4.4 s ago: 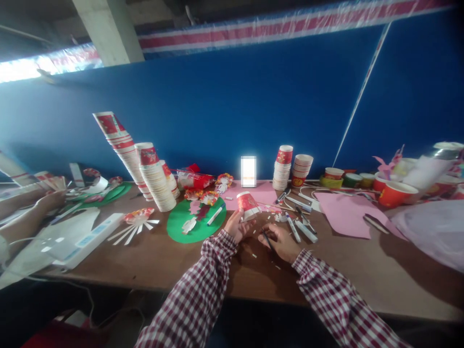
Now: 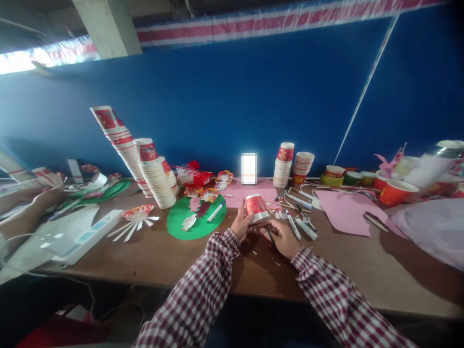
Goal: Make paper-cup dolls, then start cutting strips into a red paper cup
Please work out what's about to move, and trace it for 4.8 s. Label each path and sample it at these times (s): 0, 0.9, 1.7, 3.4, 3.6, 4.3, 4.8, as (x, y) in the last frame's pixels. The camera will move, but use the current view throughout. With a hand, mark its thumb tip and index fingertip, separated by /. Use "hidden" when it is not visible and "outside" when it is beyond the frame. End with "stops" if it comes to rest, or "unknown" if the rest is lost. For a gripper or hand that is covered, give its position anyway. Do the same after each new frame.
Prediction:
dark-handled scissors: (270, 234) (271, 232) (269, 234) hidden (276, 222) (278, 221) (275, 217)
left hand: (256, 211)/(245, 199) (258, 214)/(248, 198) (254, 210)/(247, 198) (254, 212)/(257, 205) (257, 221)/(259, 205) (255, 218)/(259, 207) (254, 211)/(258, 207)

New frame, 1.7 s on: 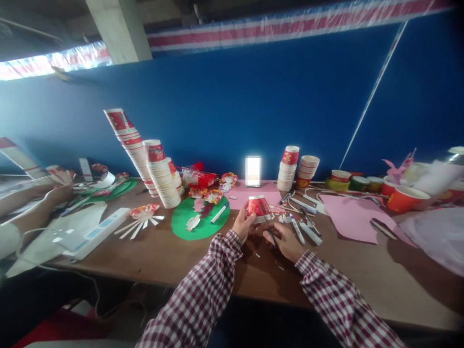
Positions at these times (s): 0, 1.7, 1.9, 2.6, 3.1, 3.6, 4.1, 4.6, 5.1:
red and white paper cup: (258, 208) (264, 214) (263, 214) (264, 212) (265, 210) (264, 214) (252, 207) (253, 207) (249, 206)
dark-handled scissors: (273, 237) hidden (280, 225) (282, 224) (279, 220) (277, 223) (272, 221) (271, 223) (270, 230)
left hand: (257, 212)/(251, 200) (258, 215)/(261, 207) (261, 223)/(263, 207) (258, 220)/(263, 209) (257, 214)/(261, 210) (258, 217)/(262, 212) (249, 209)/(253, 208) stops

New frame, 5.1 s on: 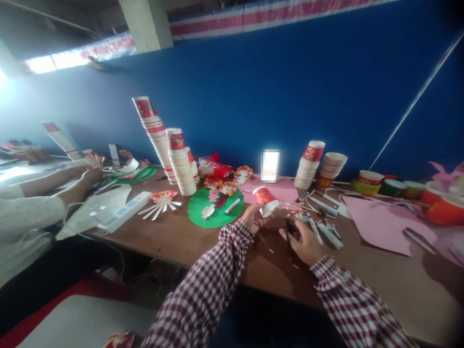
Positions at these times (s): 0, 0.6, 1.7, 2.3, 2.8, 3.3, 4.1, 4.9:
dark-handled scissors: (287, 227) (284, 235) (283, 236) (282, 236) (284, 236) stops
left hand: (264, 202)/(267, 201) (256, 198)/(261, 197) (260, 201)/(267, 201) (263, 201)/(265, 200) (262, 202)/(266, 201) (258, 199)/(267, 200) (266, 204)/(268, 198) (255, 198)/(268, 200)
right hand: (281, 230)/(284, 219) (279, 238)/(279, 229) stops

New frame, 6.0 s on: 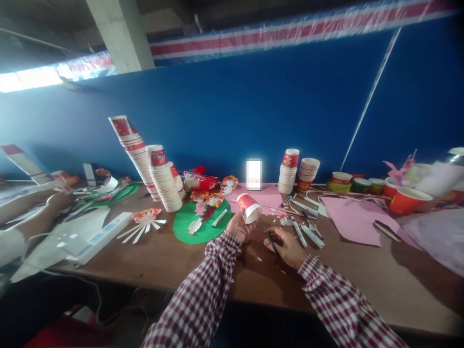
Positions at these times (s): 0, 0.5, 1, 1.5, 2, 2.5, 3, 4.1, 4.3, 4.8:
left hand: (244, 208)/(252, 207) (248, 209)/(249, 208) (250, 212)/(247, 210) stops
right hand: (265, 244)/(265, 235) (265, 243)/(264, 234) (265, 241)/(265, 234) (268, 233)/(268, 231) (268, 235)/(267, 231) (268, 234)/(267, 231) (266, 239)/(265, 232) stops

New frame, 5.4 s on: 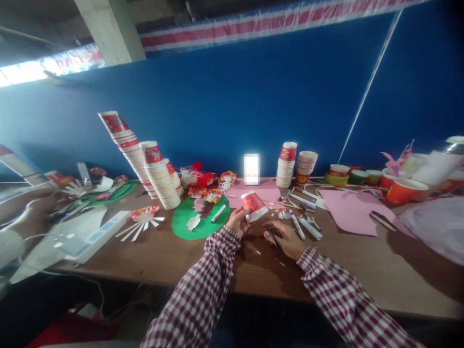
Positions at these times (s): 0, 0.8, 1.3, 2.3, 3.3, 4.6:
left hand: (252, 208)/(252, 206) (251, 208)/(251, 206) (252, 208)/(245, 196) (255, 210)/(249, 198) (258, 213)/(252, 199) (254, 210)/(247, 198)

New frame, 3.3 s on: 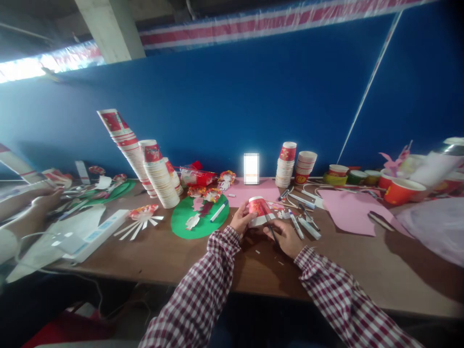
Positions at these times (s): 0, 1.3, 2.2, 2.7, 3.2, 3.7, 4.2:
red and white paper cup: (260, 210) (254, 207) (243, 202) (247, 204) stops
left hand: (257, 213)/(252, 199) (253, 209)/(247, 198) (239, 200)/(244, 201) (247, 204)/(243, 198) (251, 206)/(243, 198) stops

